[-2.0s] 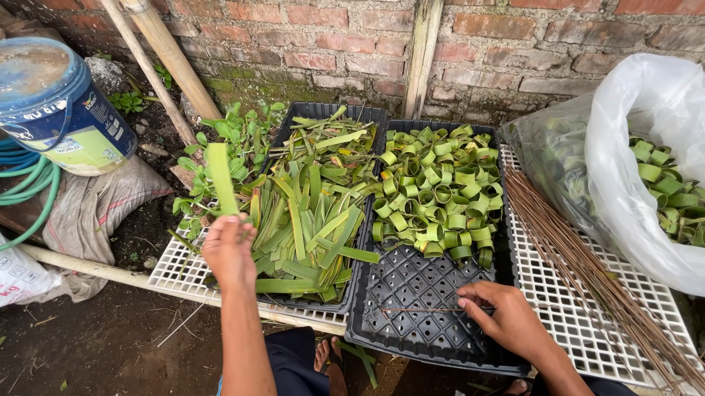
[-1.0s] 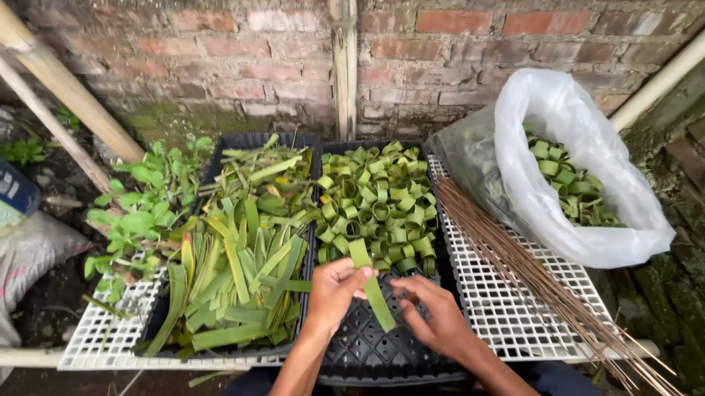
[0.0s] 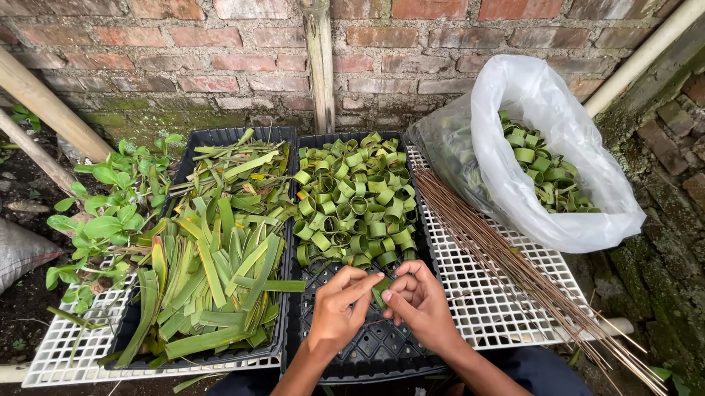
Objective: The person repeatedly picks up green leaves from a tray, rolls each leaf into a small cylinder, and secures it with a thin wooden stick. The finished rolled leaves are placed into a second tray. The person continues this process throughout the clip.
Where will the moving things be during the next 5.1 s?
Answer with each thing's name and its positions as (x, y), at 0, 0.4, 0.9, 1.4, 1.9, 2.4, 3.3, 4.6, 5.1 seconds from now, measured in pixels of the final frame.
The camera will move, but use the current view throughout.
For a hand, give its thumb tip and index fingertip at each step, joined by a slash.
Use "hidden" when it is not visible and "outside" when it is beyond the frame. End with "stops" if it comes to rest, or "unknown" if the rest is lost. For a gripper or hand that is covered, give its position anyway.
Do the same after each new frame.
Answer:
green leaf strip: (381, 290) (377, 295) (378, 283) (372, 277) (319, 254) (355, 268) (377, 283) stops
thin wooden stick: hidden hidden hidden hidden (422, 306) (412, 296) (444, 308) (443, 293) (446, 295)
left hand: (371, 288)/(382, 274) (357, 281)/(373, 277) (365, 284)/(359, 261) (374, 287)/(376, 277) (322, 261)/(325, 251) (360, 280)/(365, 272) (373, 292)/(377, 285) stops
right hand: (384, 294)/(393, 277) (390, 300)/(395, 286) (387, 296)/(404, 290) (381, 288)/(395, 286) (349, 334)/(345, 324) (392, 298)/(384, 293) (387, 295)/(383, 289) (388, 293)/(388, 290) (385, 299)/(386, 292)

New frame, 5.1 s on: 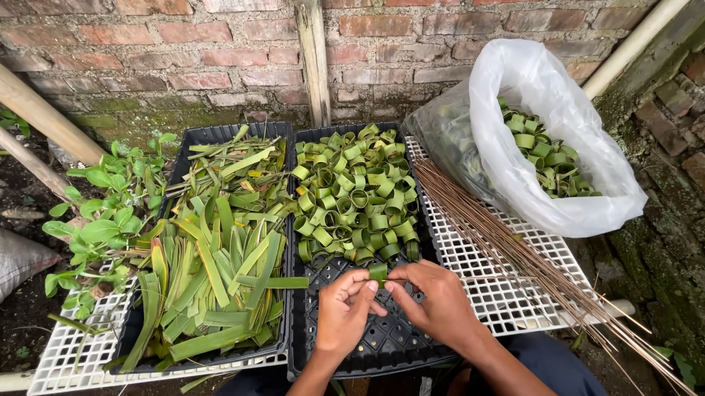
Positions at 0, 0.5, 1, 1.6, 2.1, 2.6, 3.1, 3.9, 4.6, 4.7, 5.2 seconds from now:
green leaf strip: (378, 273) (381, 281) (382, 281) (381, 292) (379, 289) (382, 285) (382, 289) (383, 284) (376, 287) (376, 287) (370, 283)
thin wooden stick: (446, 280) (445, 277) (442, 279) (441, 291) (436, 286) (437, 282) (440, 284) (442, 288) (438, 292) (437, 291) (432, 287)
left hand: (376, 284)/(381, 278) (374, 291)/(382, 288) (375, 291)/(382, 296) (374, 300)/(375, 318) (368, 294)/(375, 310) (374, 293)/(385, 291) (375, 293)/(382, 304) (381, 297)/(387, 283) (379, 297)/(379, 306) (379, 297)/(374, 307) (374, 295)/(378, 296)
right hand: (386, 287)/(387, 280) (382, 291)/(382, 285) (383, 292)/(380, 284) (381, 300)/(380, 295) (390, 295)/(387, 291) (392, 291)/(389, 287) (391, 293)/(390, 293) (387, 294)/(388, 293) (385, 300)/(384, 292) (385, 301)/(382, 292) (396, 292)/(389, 288)

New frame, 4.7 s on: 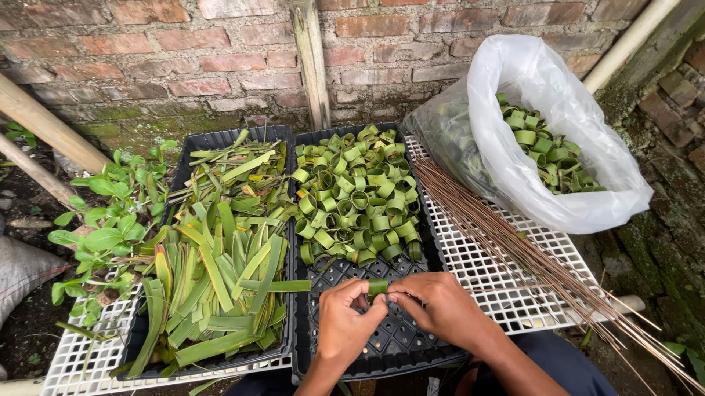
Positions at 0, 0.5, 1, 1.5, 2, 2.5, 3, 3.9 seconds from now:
green leaf strip: (378, 287) (372, 284) (387, 287) (394, 289) (397, 292) (396, 290) hidden hidden
thin wooden stick: (439, 290) (434, 287) hidden hidden hidden hidden hidden (382, 332)
left hand: (381, 297)/(377, 308) (377, 296)/(380, 297) (396, 297)/(397, 299) (392, 299)/(392, 280) (390, 302)/(380, 283) (391, 296)/(380, 281) (302, 210)/(323, 199) (197, 301)/(192, 292)
right hand: (387, 302)/(384, 292) (398, 292)/(391, 288) (389, 312)/(383, 274) (390, 315)/(386, 273) (390, 314)/(387, 280) (391, 308)/(388, 277) (384, 298)/(384, 277) (405, 337)/(406, 332)

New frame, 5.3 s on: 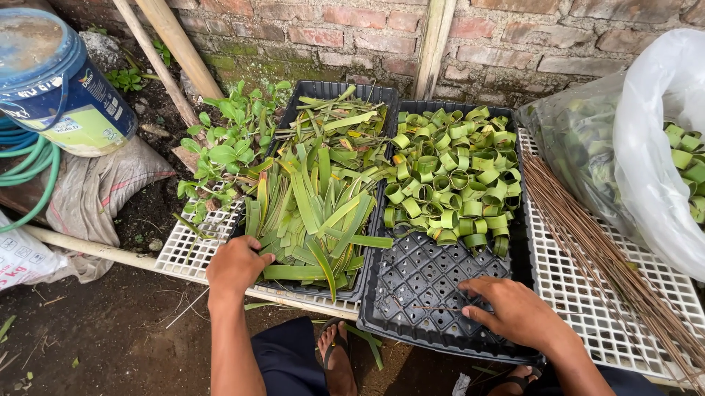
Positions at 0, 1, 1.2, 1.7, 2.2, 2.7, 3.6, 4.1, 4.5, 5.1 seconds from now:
green leaf strip: hidden (308, 206) (309, 200) (430, 280) (427, 276) (437, 268) (434, 279) (445, 262) stops
left hand: (273, 256)/(259, 250) (289, 234)/(292, 236) (289, 229)/(290, 233) (397, 254)/(401, 249) (425, 260)/(432, 256) (432, 266)/(442, 253) (421, 269)/(439, 268) (439, 278)/(443, 270) (440, 278)/(444, 272) (441, 272)/(442, 265)
right hand: (462, 310)/(460, 286) (463, 311)/(460, 288) (461, 310)/(458, 286) (447, 293)/(450, 280) (436, 299)/(427, 281) (444, 279)/(444, 295) (439, 289)/(435, 296) (448, 279)/(440, 266) (448, 279)/(447, 260) (440, 280)/(439, 270)

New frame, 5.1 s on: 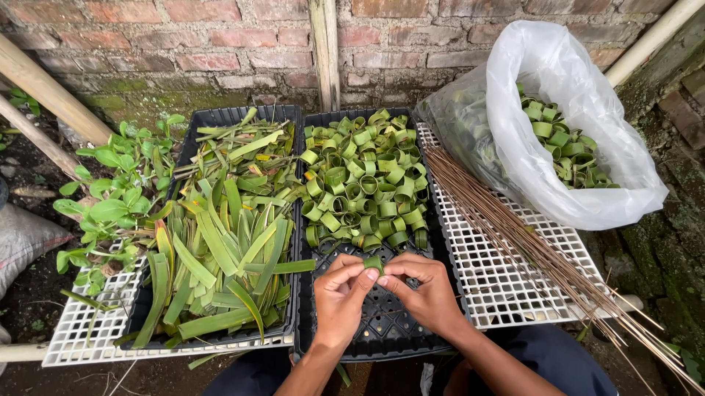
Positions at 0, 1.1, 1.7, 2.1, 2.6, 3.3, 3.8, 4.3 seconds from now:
green leaf strip: (373, 265) (343, 251) (367, 259) (371, 264) (375, 269) (379, 267) stops
thin wooden stick: hidden (411, 300) (421, 275) (431, 288) (436, 294) (438, 294) (434, 284) (440, 284)
left hand: (377, 274)/(377, 267) (348, 262)/(351, 254) (374, 273)/(375, 261) (378, 277)/(381, 267) (381, 281)/(379, 265) (382, 278)/(383, 266) (379, 278)/(381, 258) (383, 279)/(389, 263)
right hand: (376, 282)/(374, 273) (396, 303)/(376, 299) (399, 269)/(387, 258) (390, 279)/(386, 272) stops

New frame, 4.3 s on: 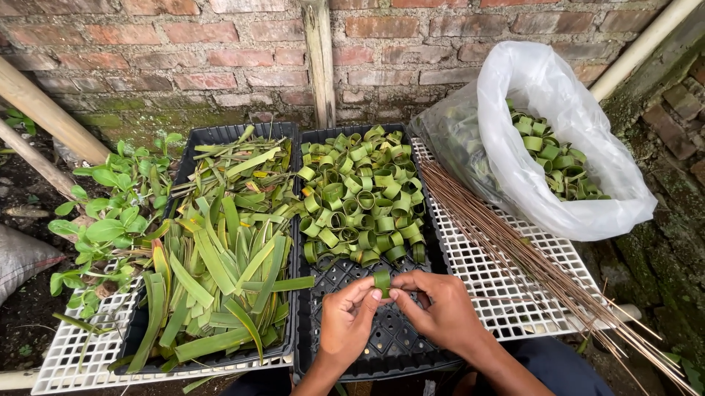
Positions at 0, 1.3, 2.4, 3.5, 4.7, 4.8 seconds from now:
green leaf strip: (382, 282) (386, 298) (387, 298) (390, 295) (384, 291) (382, 290)
left hand: (382, 292)/(388, 275) (379, 307)/(385, 317) (379, 303)/(387, 309) (384, 303)/(391, 294) (387, 304)/(392, 295) (384, 302)/(390, 288)
right hand: (391, 294)/(389, 283) (387, 310)/(383, 303) (394, 305)/(392, 302) (394, 303)/(393, 307) (390, 301)/(389, 300) (390, 301)/(388, 297)

